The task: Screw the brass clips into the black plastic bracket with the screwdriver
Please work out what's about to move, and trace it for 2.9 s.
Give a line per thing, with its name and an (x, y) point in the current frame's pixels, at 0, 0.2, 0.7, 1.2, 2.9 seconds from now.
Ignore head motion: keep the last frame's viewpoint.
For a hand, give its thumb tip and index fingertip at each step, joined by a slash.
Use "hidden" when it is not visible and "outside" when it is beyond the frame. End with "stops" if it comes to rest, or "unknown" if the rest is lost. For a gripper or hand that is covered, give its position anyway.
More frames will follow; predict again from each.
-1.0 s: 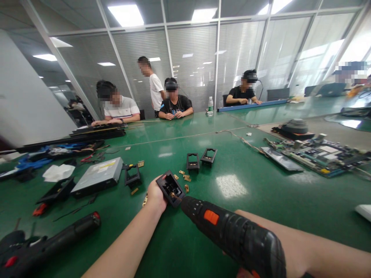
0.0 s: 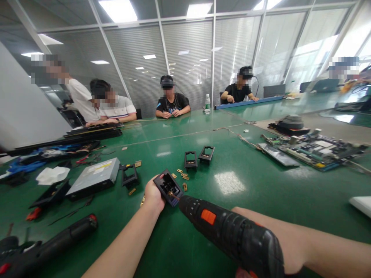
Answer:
right hand: outside/(263, 270) outside/(257, 272) outside/(255, 270) outside/(249, 274) outside

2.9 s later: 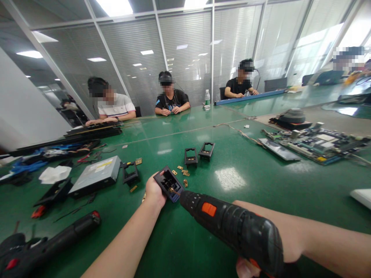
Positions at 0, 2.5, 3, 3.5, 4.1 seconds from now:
right hand: outside/(253, 274) outside/(256, 248) outside/(242, 245) (248, 276)/(243, 245) outside/(242, 247)

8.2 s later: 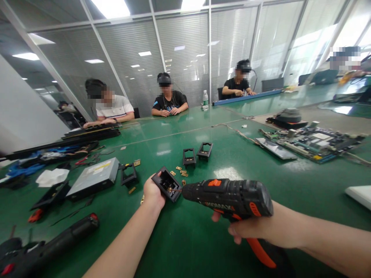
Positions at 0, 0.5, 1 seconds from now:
right hand: (235, 237)/(216, 218) (227, 234)/(229, 226) (233, 229)/(228, 221)

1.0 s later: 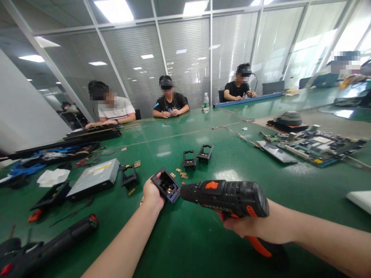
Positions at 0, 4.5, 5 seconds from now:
black and orange cordless screwdriver: (226, 198) (227, 207) (227, 209)
right hand: (233, 234)/(228, 225) (223, 229)/(210, 181) (222, 233)/(206, 188)

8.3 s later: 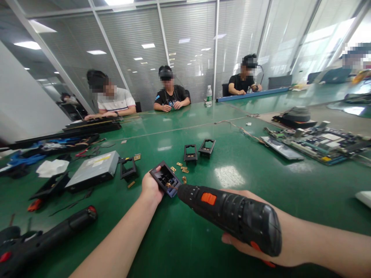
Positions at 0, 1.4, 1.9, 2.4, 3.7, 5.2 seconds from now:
right hand: (231, 245)/(219, 226) (228, 242)/(218, 225) (228, 237)/(220, 223) (228, 237)/(221, 223) (226, 243)/(220, 227) (226, 244)/(218, 226)

